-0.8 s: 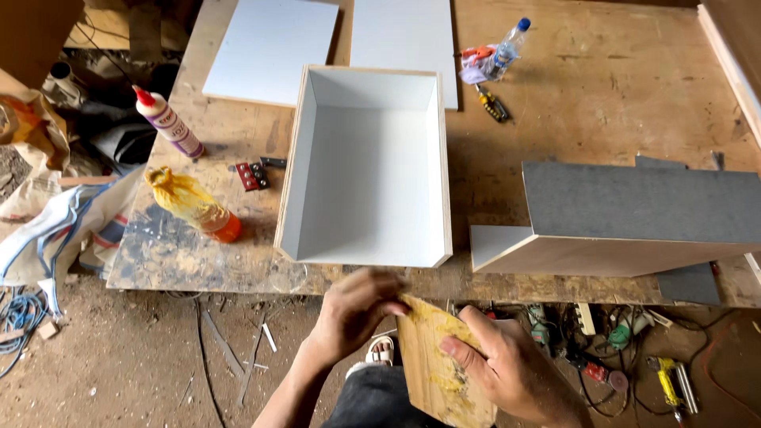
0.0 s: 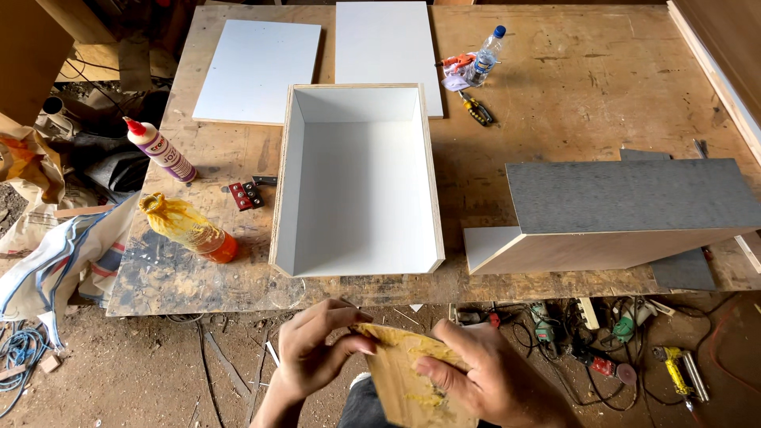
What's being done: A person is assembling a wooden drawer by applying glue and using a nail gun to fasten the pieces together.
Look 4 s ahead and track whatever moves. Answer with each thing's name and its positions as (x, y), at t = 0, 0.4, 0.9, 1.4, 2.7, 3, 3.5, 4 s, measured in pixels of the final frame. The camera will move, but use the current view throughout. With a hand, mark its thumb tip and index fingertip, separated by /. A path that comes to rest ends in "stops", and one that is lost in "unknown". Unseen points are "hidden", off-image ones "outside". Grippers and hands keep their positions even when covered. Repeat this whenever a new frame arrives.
glue-stained wood-grain laminate scraper: (410, 378) (385, 399) (423, 368) (419, 322) (405, 340) (409, 344) (403, 321) (407, 334)
left hand: (376, 349)/(363, 320) (355, 372)/(346, 340) (297, 318)/(337, 291) (430, 330)/(408, 322) (403, 308)/(396, 306) (406, 317)/(402, 310) (399, 306)/(398, 303) (398, 310)/(399, 296)
right hand: (418, 364)/(446, 364) (408, 403)/(434, 391) (447, 358)/(462, 320) (438, 291)/(444, 269) (406, 288)/(405, 280) (422, 294)/(425, 284) (402, 287)/(410, 279) (401, 284)/(404, 291)

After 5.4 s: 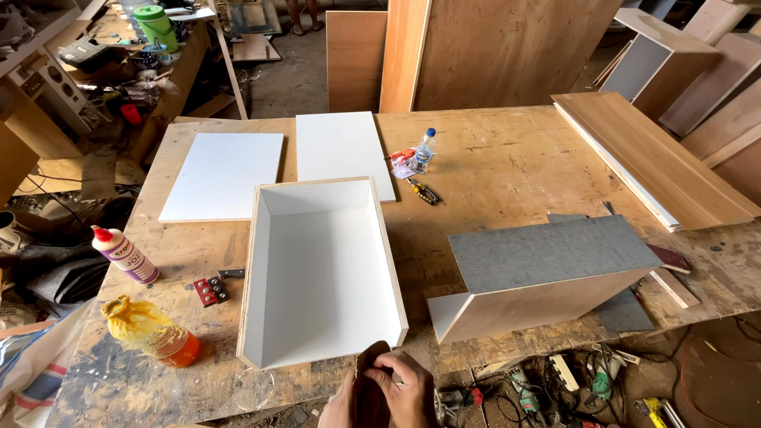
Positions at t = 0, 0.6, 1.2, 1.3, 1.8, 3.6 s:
left hand: (372, 397)/(364, 369) (378, 388)/(369, 365) (366, 377)/(377, 371) (364, 375)/(374, 370) (371, 371)/(376, 362) (378, 374)/(370, 357)
right hand: (365, 370)/(374, 364) (379, 370)/(376, 366) (382, 351)/(380, 357) (382, 351)/(379, 358) (382, 349)/(378, 356) (378, 367)/(378, 363)

